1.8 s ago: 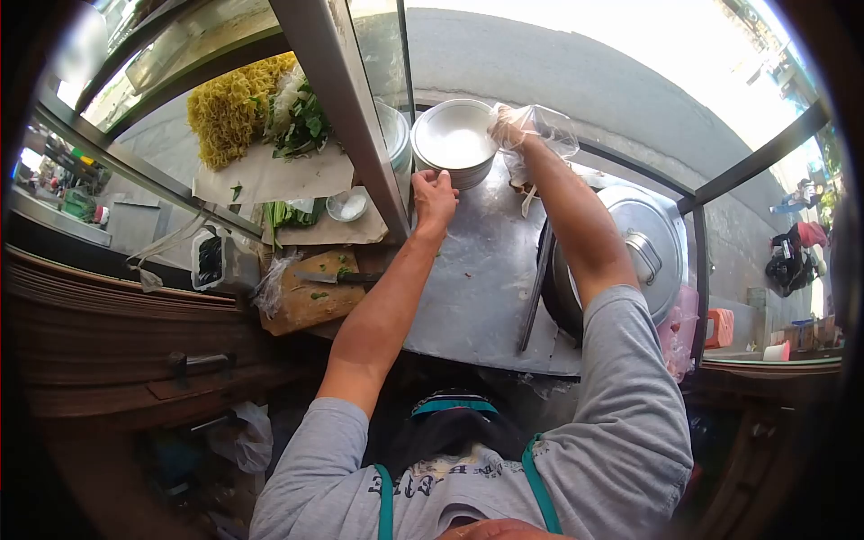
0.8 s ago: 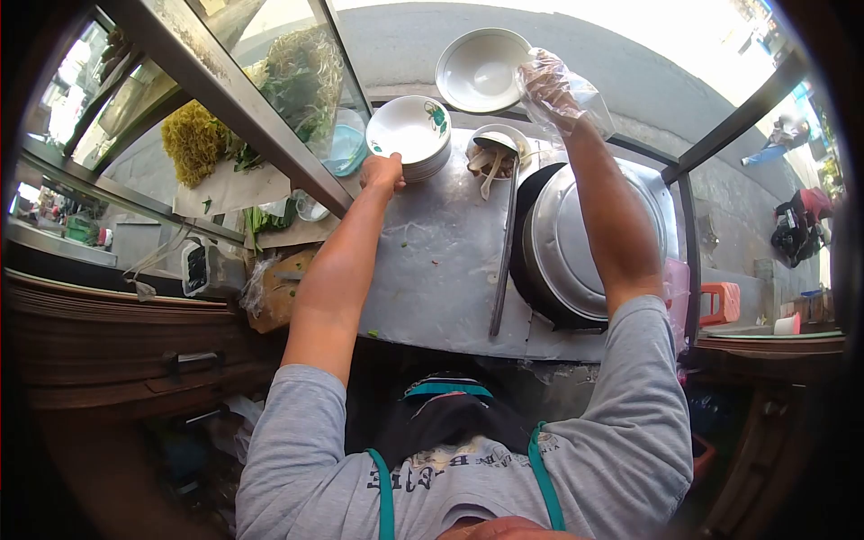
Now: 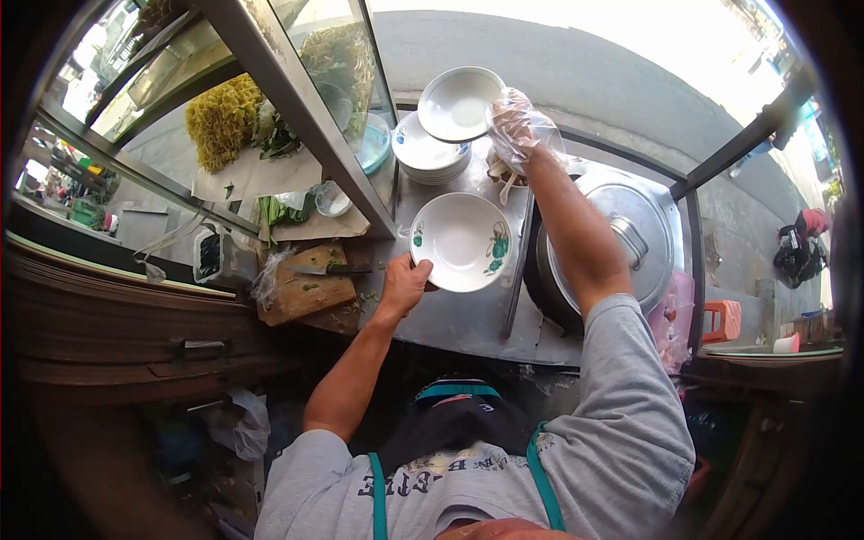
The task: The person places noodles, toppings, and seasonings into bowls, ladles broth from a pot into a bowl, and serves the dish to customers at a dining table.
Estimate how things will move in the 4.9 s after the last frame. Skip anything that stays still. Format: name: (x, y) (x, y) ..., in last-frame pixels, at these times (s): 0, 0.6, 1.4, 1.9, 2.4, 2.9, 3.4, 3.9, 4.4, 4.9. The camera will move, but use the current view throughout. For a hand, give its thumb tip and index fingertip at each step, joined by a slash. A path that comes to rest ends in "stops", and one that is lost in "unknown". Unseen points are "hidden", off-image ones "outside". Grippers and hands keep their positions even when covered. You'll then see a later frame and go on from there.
plain white bowl: (460, 104) (431, 137) (421, 146) stops
white bowl with green pattern: (460, 242) (457, 290) (372, 321) (391, 304) stops
white bowl with blue pattern: (427, 143) (442, 201) (460, 279) (466, 251) stops
left hand: (428, 260)/(432, 261) (425, 304)/(423, 310) (350, 346)/(357, 347) (367, 336)/(376, 341) (257, 288)/(267, 288) (253, 296)/(262, 296) (249, 291)/(257, 291) (247, 284)/(257, 283) (213, 251)/(223, 245) (227, 108)/(256, 96)
right hand: (493, 106)/(495, 105) (469, 144)/(473, 145) (482, 243)/(488, 241) (494, 239)/(493, 226) (221, 142)/(219, 132) (284, 55)/(289, 54) (277, 59)/(283, 56) (261, 45)/(266, 41) (253, 83)/(260, 77) (247, 129)/(240, 88)

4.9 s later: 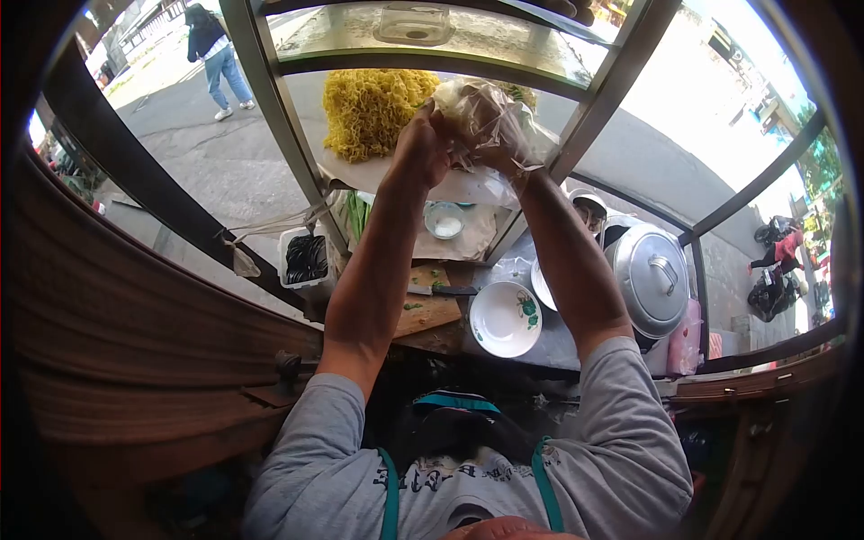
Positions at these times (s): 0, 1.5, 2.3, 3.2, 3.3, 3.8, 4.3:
portion of white noodles: (454, 103) (503, 311) stops
portion of white noodles: hidden hidden (464, 101) (482, 146) (495, 171) (566, 284) hidden
left hand: (428, 100)/(461, 103) (419, 120)/(420, 112) (426, 95)/(426, 98) (445, 93)/(453, 93) (438, 87)/(446, 90) (447, 89)/(430, 83) (447, 116)/(431, 106)
right hand: (453, 131)/(464, 89) (465, 141)/(470, 123) (455, 82)/(448, 80) (481, 146)/(477, 131) (501, 176)/(487, 161) (573, 287)/(572, 272) (557, 249)/(550, 238)

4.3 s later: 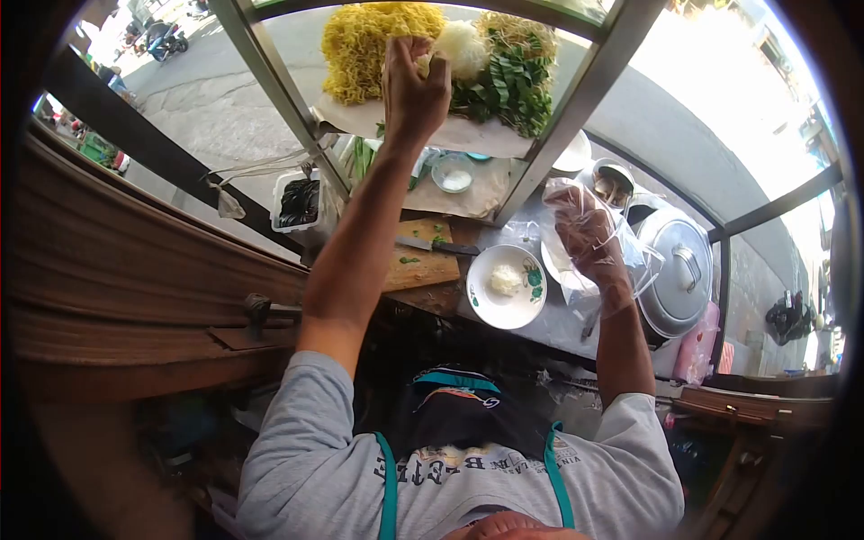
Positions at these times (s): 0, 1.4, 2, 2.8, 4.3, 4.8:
portion of yellow noodles: hidden (409, 38) (538, 193) (499, 292) stops
portion of yellow noodles: hidden hidden hidden hidden (590, 228) (618, 258)
left hand: (440, 54)/(424, 44) (394, 22)/(411, 20) (375, 7)/(394, 7) (384, 33)/(407, 29) (536, 180)/(531, 179) (600, 247)/(589, 250)
right hand: (562, 215)/(555, 201) (416, 50)/(411, 40) (545, 218)/(552, 192) (530, 162)/(511, 137) (604, 251)/(594, 223) (621, 259)/(614, 241)

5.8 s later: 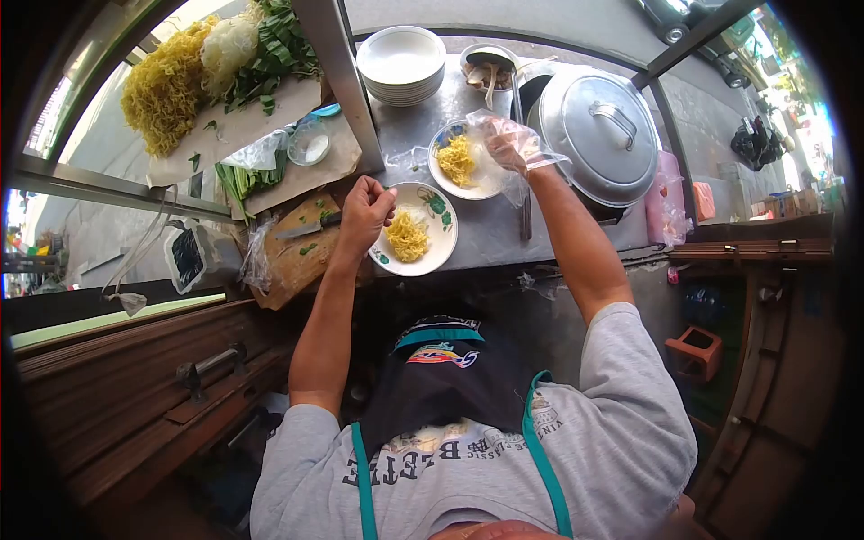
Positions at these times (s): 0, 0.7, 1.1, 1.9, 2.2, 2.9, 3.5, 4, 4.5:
small portion of yellow noodles: hidden hidden hidden hidden (172, 70) (206, 87) (422, 228) (401, 233) (420, 225)
left hand: (395, 188)/(384, 195) (359, 210)/(359, 208) (195, 110)/(192, 94) (137, 112)/(143, 105) (131, 76)/(168, 45) (150, 37)/(169, 32) (188, 139)/(197, 131) (319, 264)/(325, 260) (323, 250)/(330, 247)
right hand: (479, 137)/(480, 126) (463, 151)/(462, 146) (411, 173)/(400, 144) (156, 65)/(152, 47) (168, 62)/(161, 44) (207, 111)/(203, 94) (437, 226)/(426, 213) (402, 237)/(400, 210) (473, 170)/(462, 157)

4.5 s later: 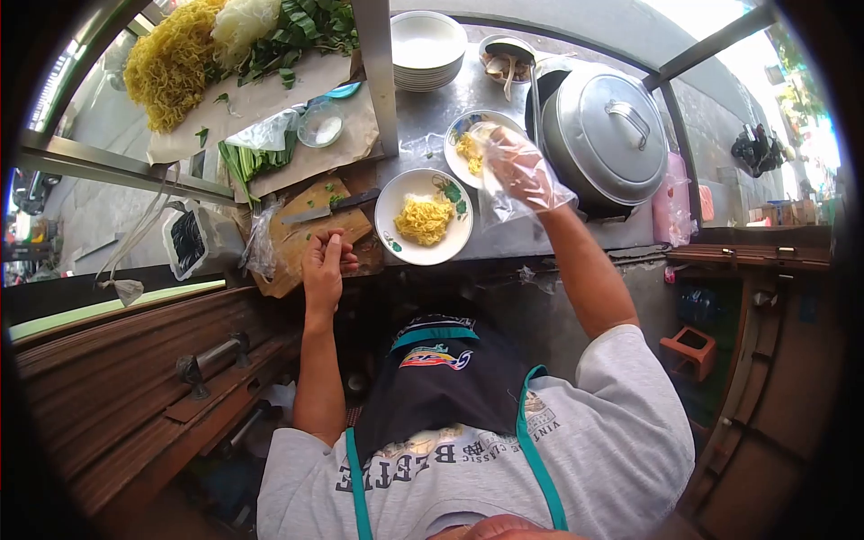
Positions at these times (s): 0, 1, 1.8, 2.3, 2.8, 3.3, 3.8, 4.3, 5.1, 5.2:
left hand: (336, 236)/(342, 233) (355, 269)/(359, 264) (296, 275)/(302, 269) (272, 285)/(278, 279) (275, 286)/(282, 278) (279, 294)/(285, 287) (282, 296)/(287, 289) unknown
right hand: (495, 159)/(484, 146) (488, 140)/(495, 122) unknown

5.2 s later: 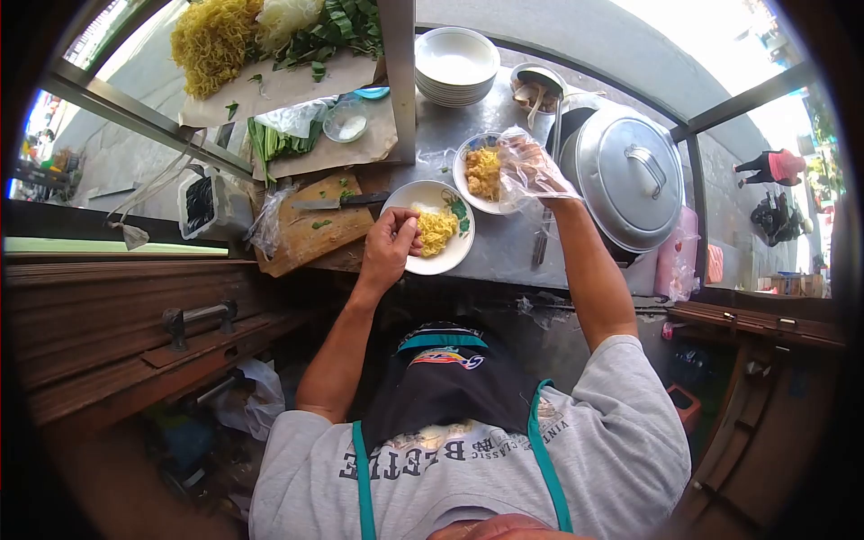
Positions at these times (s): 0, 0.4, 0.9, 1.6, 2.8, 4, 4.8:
left hand: (412, 222)/(416, 217) (377, 239)/(381, 235) unknown
right hand: (504, 159)/(502, 147) (513, 128)/(508, 113) unknown

